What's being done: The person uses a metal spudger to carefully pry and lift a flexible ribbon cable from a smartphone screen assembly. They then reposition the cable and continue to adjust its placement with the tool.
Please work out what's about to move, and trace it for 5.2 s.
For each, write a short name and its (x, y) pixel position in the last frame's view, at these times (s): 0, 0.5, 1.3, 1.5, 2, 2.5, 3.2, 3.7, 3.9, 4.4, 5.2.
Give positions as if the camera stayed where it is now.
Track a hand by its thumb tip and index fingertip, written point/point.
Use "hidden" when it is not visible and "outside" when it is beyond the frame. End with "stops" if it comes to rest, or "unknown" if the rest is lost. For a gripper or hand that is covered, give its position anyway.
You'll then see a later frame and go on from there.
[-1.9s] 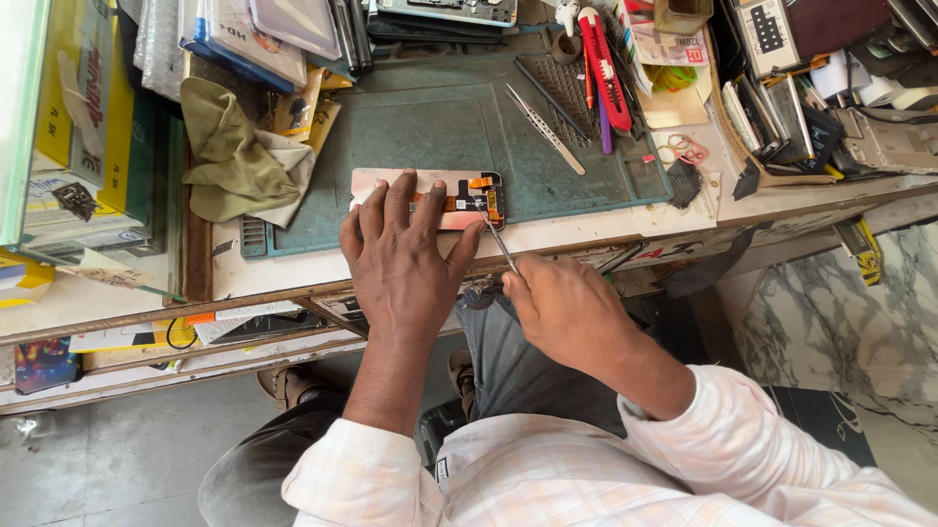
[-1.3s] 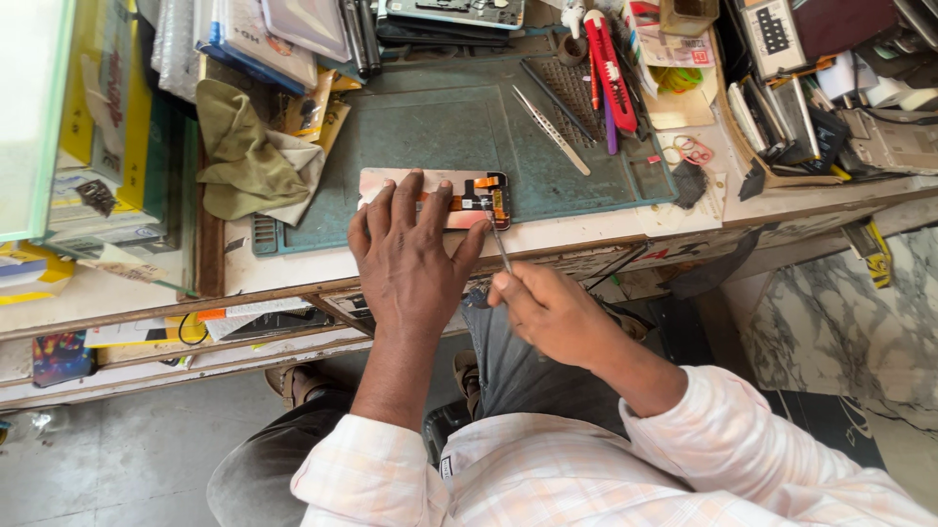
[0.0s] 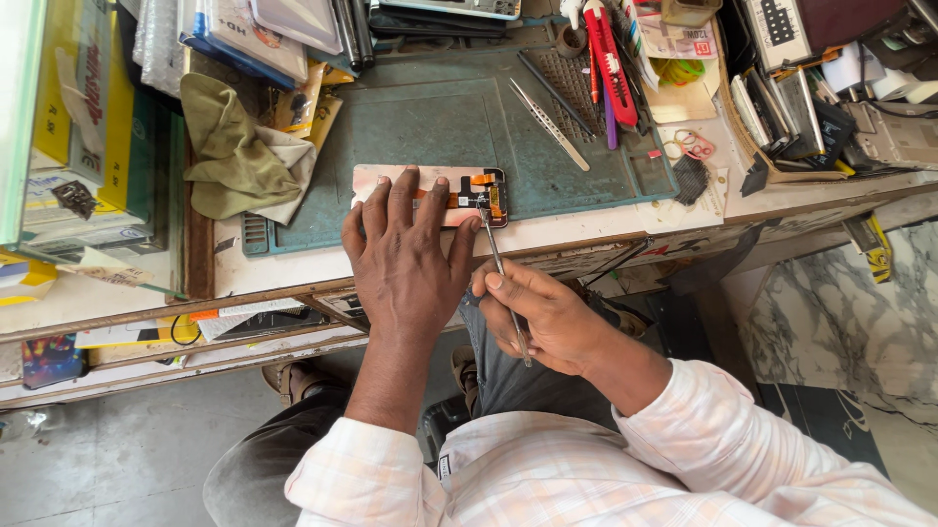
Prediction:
thin metal spudger: (501, 274) (503, 262) (520, 268) (526, 254) (518, 243) (517, 241) (527, 246) (525, 239) (515, 233) stops
right hand: (496, 276)/(478, 295) (496, 272)/(490, 305) (518, 281)/(501, 299) (527, 273)/(511, 280) (522, 263)/(527, 275) (524, 263)/(543, 275) (540, 270)/(553, 257) (538, 265)/(534, 237) (531, 266)/(534, 246) (527, 262)/(524, 231) (533, 269)/(529, 234)

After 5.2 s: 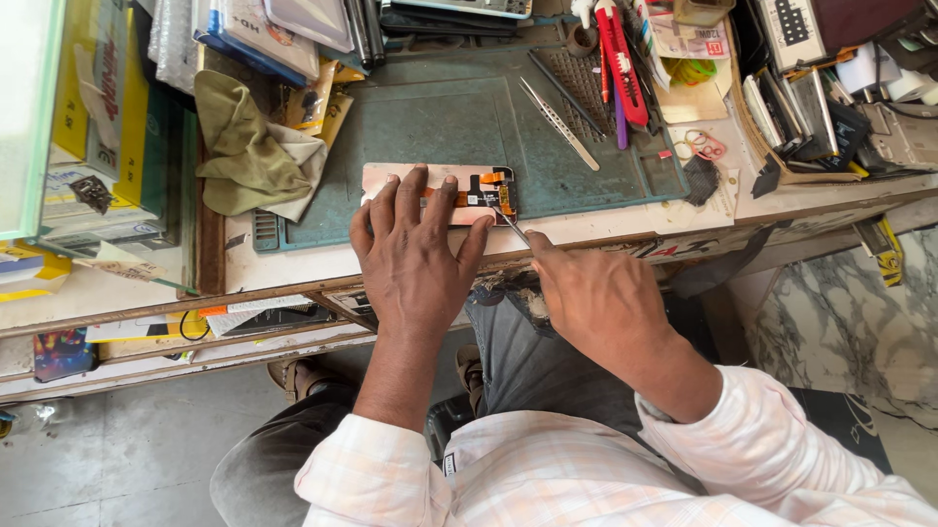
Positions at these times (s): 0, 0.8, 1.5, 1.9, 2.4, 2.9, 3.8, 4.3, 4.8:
left hand: (485, 222)/(447, 183) (481, 218)/(444, 179) (481, 219)/(443, 180) (481, 219)/(443, 180) (479, 217)/(441, 180) (479, 220)/(442, 180) (483, 217)/(433, 171) (479, 217)/(434, 176) (482, 217)/(433, 179)
right hand: (540, 268)/(536, 234) (539, 259)/(530, 223) (522, 266)/(527, 240) (543, 270)/(539, 237) (524, 272)/(522, 244) (540, 269)/(533, 234) (538, 261)/(528, 224) (527, 267)/(516, 243) (529, 268)/(526, 228)

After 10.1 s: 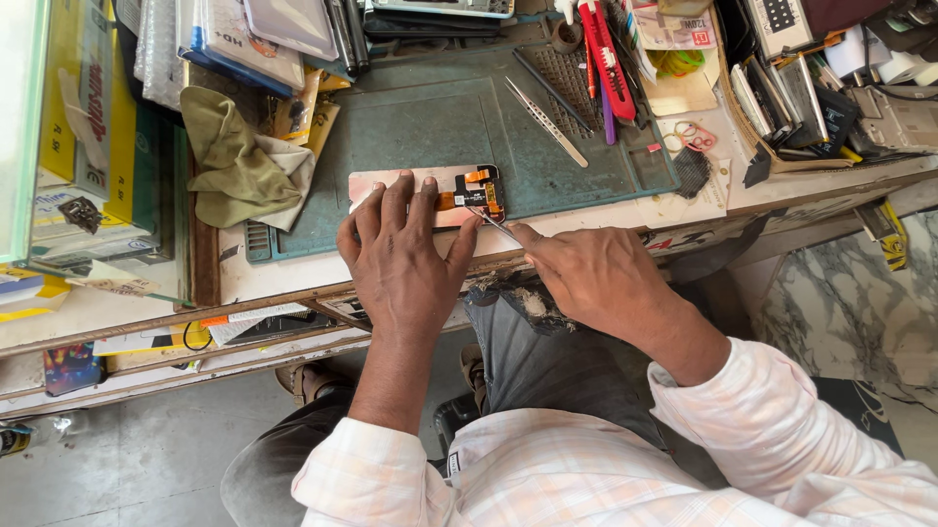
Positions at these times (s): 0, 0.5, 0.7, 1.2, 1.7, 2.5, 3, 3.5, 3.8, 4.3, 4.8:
thin metal spudger: (500, 227) (497, 225) (495, 225) (494, 226) (499, 226) (490, 231) (493, 228) (494, 231) (484, 231) (509, 228) (477, 188)
left hand: (473, 219)/(426, 185) (472, 219)/(424, 184) (472, 220)/(423, 184) (471, 222)/(422, 185) (473, 219)/(424, 181) (470, 219)/(423, 180) (464, 207)/(428, 175) (461, 213)/(429, 186) (460, 212)/(430, 187) (443, 198)/(433, 187) (443, 185)/(418, 183)
right hand: (533, 262)/(516, 220) (537, 258)/(514, 221) (532, 254)/(509, 217) (531, 259)/(506, 211) (532, 254)/(516, 220) (511, 265)/(507, 230) (515, 265)/(510, 225) (515, 265)/(515, 236) (523, 288)/(507, 228) (540, 258)/(532, 228) (470, 208)/(482, 185)

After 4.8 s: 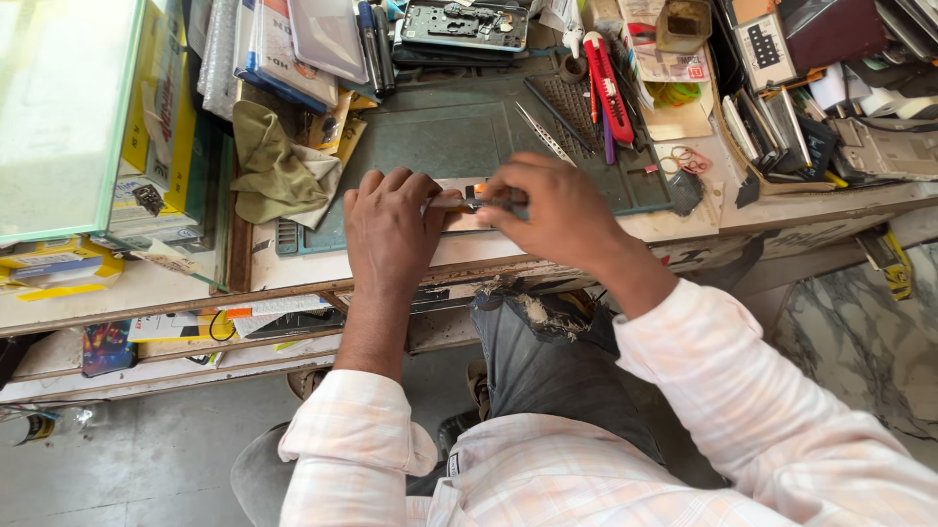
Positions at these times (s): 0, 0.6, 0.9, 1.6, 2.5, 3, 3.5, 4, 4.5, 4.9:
orange flexible ribbon cable: (457, 203) (449, 183) (457, 178) (471, 168) (475, 170) (479, 164) (486, 158) (489, 169) (485, 161) (494, 154)
left hand: (456, 199)/(432, 196) (465, 216)/(423, 149) (470, 218)/(426, 148) (469, 220)/(441, 186) (468, 217)/(446, 190) (472, 214)/(447, 195) (471, 214)/(445, 197) (465, 212)/(444, 201) (461, 217)/(466, 202) (465, 221)/(467, 206)
right hand: (479, 220)/(492, 200) (486, 212)/(494, 198) (490, 208)/(499, 199) (494, 209)/(504, 196) (484, 208)/(498, 199) (491, 204)/(505, 196) (495, 202)/(508, 194) (480, 205)/(502, 198) (483, 200)/(506, 194) (486, 199)/(509, 196)

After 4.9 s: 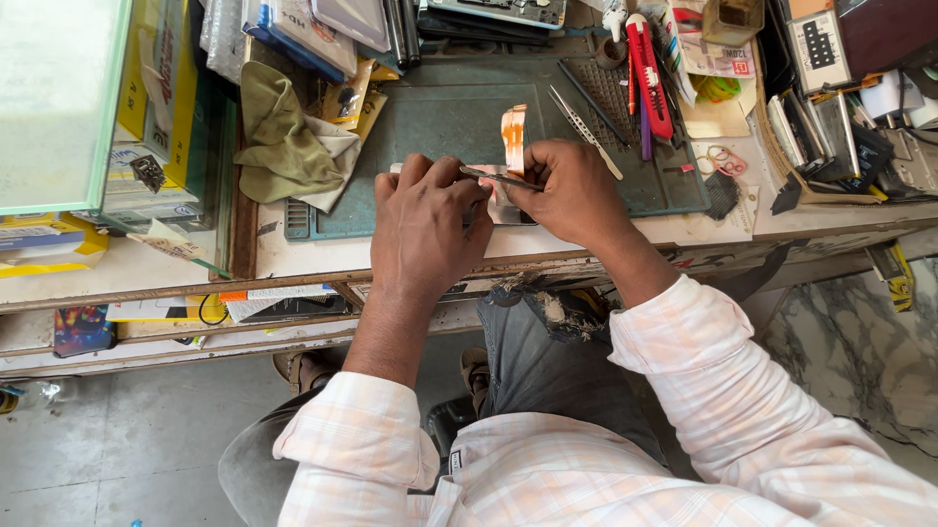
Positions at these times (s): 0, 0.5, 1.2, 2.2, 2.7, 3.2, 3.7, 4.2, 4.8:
thin metal spudger: (507, 180) (530, 177) (598, 188) (591, 179) (547, 194) (519, 167) (509, 150) (501, 151) (507, 158)
orange flexible ribbon cable: (514, 141) (534, 137) (594, 184) (576, 177) (515, 139) (457, 169) (460, 170) (465, 171) (468, 176)
left hand: (479, 209)/(481, 193) (480, 209)/(483, 193) (476, 204)/(477, 193) (465, 206)/(468, 196) (535, 209)/(494, 181) (485, 176)/(463, 179) (485, 175)/(472, 175) (489, 180)/(476, 180) (493, 184)/(482, 186)
right hand: (500, 187)/(524, 185) (514, 178)/(530, 180) (573, 185)/(589, 185) (557, 193)/(570, 165) (560, 205)/(545, 128) (498, 183)/(493, 159) (501, 171)/(496, 164) stops

